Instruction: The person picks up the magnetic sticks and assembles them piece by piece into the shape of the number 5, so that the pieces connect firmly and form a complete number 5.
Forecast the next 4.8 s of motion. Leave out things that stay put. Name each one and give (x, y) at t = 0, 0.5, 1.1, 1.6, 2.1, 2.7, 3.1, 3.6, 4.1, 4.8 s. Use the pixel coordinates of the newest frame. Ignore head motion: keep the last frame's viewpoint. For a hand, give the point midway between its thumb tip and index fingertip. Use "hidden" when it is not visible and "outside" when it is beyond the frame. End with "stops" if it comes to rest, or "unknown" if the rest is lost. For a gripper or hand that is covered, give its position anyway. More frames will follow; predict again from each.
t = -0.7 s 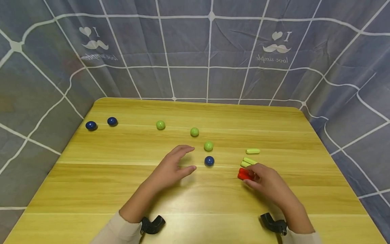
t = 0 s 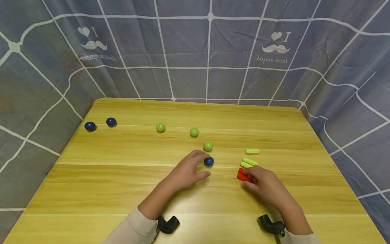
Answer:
blue magnetic ball: (208, 161) (208, 161) (209, 162) (209, 161) (209, 162) (202, 162) (200, 164) (195, 169) (196, 172) (196, 173)
red magnetic stick: (244, 178) (244, 180) (242, 182) (241, 182) (241, 181) (237, 180) (230, 176) (220, 175) (213, 175) (209, 175)
left hand: (208, 165) (211, 166) (210, 162) (210, 162) (209, 162) (203, 162) (200, 166) (195, 171) (195, 173) (195, 175)
right hand: (241, 181) (240, 183) (237, 184) (236, 184) (236, 183) (232, 182) (226, 178) (215, 176) (208, 177) (204, 177)

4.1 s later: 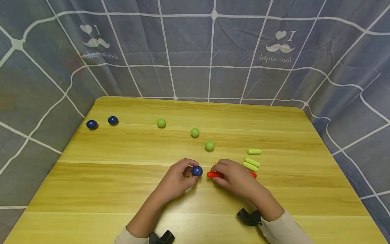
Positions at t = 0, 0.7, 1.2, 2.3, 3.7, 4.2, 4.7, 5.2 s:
blue magnetic ball: (197, 171) (198, 173) (197, 172) (193, 170) (188, 167) stops
red magnetic stick: (215, 175) (211, 175) (210, 173) (206, 171) (202, 168) stops
green magnetic ball: (210, 146) (210, 146) (210, 146) (210, 146) (209, 146) (211, 147) (213, 148) (216, 155)
left hand: (197, 173) (197, 175) (197, 173) (193, 171) (189, 169) stops
right hand: (210, 177) (206, 177) (205, 176) (207, 158) (205, 146) (207, 147) (211, 148) (213, 155)

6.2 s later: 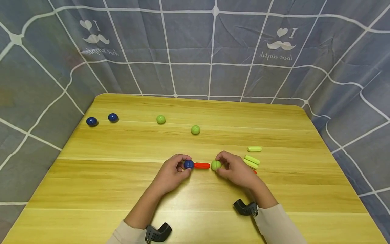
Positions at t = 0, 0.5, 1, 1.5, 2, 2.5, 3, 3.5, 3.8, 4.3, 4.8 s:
red magnetic stick: (254, 171) (254, 171) (254, 171) (254, 171) (254, 171) (254, 171) (254, 171) (249, 174) (248, 177) (238, 178) (231, 178)
right hand: (214, 167) (212, 169) (212, 168) (214, 166) (228, 164) (243, 168) (247, 171) (245, 177) (243, 179) (234, 180) (228, 179)

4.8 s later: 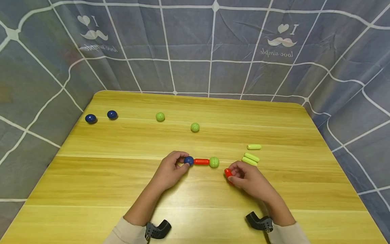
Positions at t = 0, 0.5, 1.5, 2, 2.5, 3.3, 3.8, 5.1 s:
red magnetic stick: (230, 176) (223, 176) (217, 176) stops
right hand: (227, 176) (220, 175) (216, 174) (216, 174) (215, 174) (215, 173) (214, 173) (217, 171)

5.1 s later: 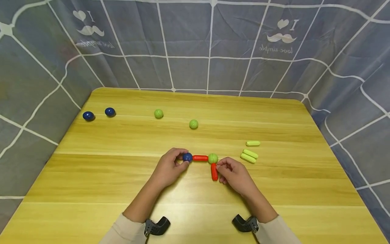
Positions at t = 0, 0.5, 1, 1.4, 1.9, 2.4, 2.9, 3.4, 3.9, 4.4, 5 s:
green magnetic ball: (194, 124) (194, 124) (194, 124) (194, 124) (194, 124) (193, 124) (193, 124) (195, 124) (201, 123) (212, 128) (223, 139)
right hand: (214, 168) (219, 158) (214, 133) (204, 124) (194, 119) (190, 122) (190, 124) (191, 123) (198, 122) (209, 127) (220, 140)

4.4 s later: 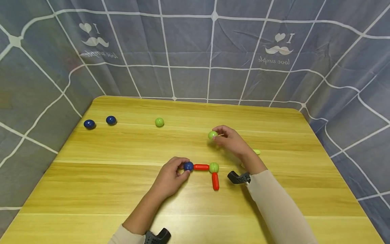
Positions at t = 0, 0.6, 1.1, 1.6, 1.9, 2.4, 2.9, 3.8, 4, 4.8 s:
green magnetic ball: (213, 136) (224, 148) (222, 160) (222, 171) (221, 180) (220, 183) (219, 181) (218, 181) (218, 184) (217, 192)
right hand: (210, 135) (221, 149) (220, 160) (219, 172) (218, 179) (217, 182) (217, 180) (215, 180) (215, 184) (214, 193)

